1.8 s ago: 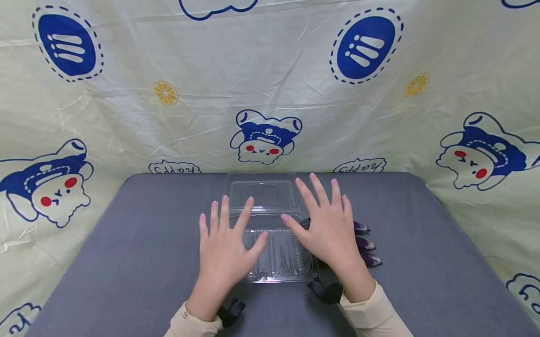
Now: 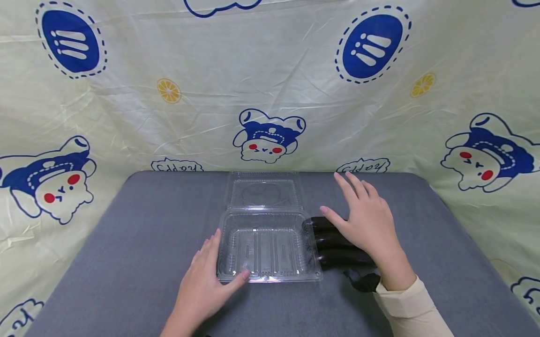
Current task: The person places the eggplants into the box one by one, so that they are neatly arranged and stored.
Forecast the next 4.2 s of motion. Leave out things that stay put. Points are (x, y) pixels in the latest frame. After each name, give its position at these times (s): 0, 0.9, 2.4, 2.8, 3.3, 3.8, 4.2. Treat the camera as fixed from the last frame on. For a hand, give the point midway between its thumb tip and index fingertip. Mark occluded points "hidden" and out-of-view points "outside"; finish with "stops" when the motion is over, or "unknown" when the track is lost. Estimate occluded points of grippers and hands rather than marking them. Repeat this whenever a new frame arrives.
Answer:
dark purple eggplant: (337, 224) (337, 224) (335, 223) (335, 221) (336, 219) (338, 217) (343, 209)
right hand: (337, 191) (342, 194) (328, 216) (329, 217) (330, 217) (332, 216) (338, 207)

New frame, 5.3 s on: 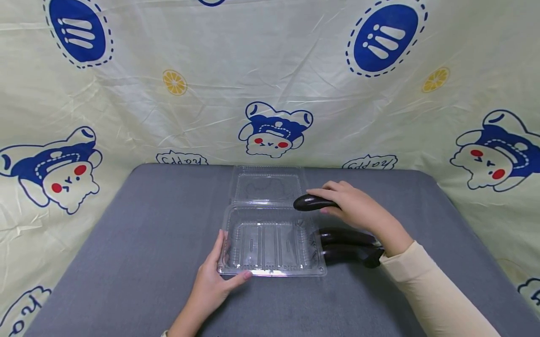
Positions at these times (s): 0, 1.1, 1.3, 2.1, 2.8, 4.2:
dark purple eggplant: (327, 202) (293, 222) (291, 224) (284, 227) (276, 229) (268, 227)
right hand: (324, 201) (287, 222) (284, 223) (278, 225) (270, 228) (268, 228)

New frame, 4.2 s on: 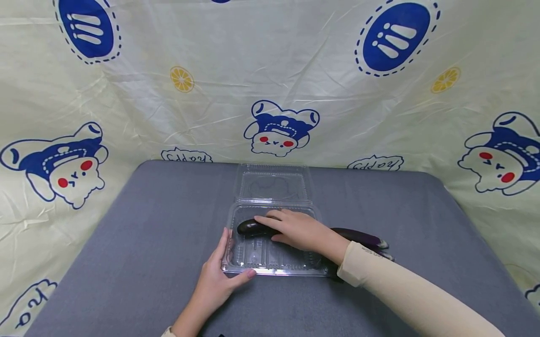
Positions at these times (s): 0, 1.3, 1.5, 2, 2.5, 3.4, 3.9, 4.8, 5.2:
dark purple eggplant: (352, 238) (352, 238) (352, 238) (352, 238) (352, 238) (351, 233) (351, 230) (355, 223) (355, 211)
right hand: (273, 228) (336, 214) (342, 218) (346, 223) (344, 226) (343, 225) (346, 225) (351, 219) (352, 208)

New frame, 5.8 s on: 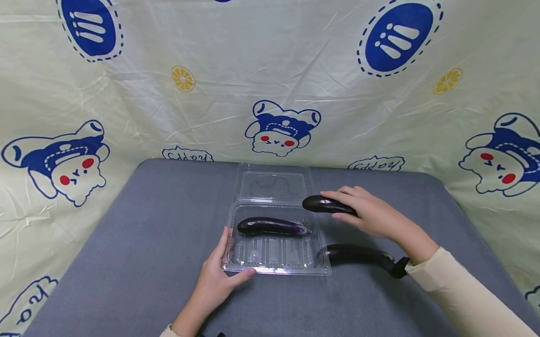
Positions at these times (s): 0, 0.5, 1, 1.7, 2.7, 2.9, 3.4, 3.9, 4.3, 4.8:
dark purple eggplant: (338, 207) (318, 215) (302, 226) (292, 234) (282, 234) (279, 234) (276, 236) stops
right hand: (336, 204) (314, 214) (295, 223) (284, 231) (276, 232) (273, 232) (271, 234) (270, 237) (273, 236) (301, 224)

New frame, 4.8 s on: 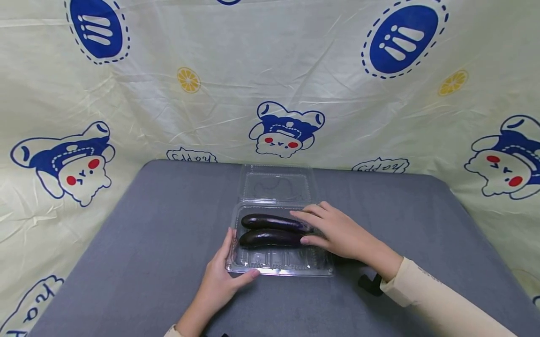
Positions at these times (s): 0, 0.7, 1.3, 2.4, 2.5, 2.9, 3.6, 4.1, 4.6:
dark purple eggplant: (359, 256) (359, 256) (358, 256) (365, 250) (365, 246) (368, 231) (341, 228) (326, 237) (311, 244)
right hand: (304, 226) (349, 230) (350, 249) (359, 245) (362, 241) (366, 226) (338, 225) (319, 232) (306, 242)

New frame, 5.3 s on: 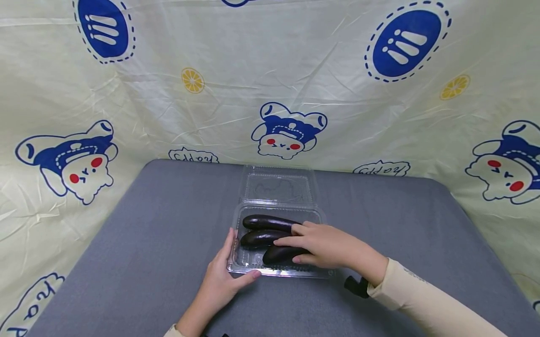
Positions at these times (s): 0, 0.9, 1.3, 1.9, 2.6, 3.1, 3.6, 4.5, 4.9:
dark purple eggplant: (299, 255) (291, 257) (288, 257) (283, 257) (278, 257) stops
right hand: (293, 251) (287, 254) (284, 255) (278, 255) (274, 255) (273, 257) (273, 254) (294, 250) (310, 242)

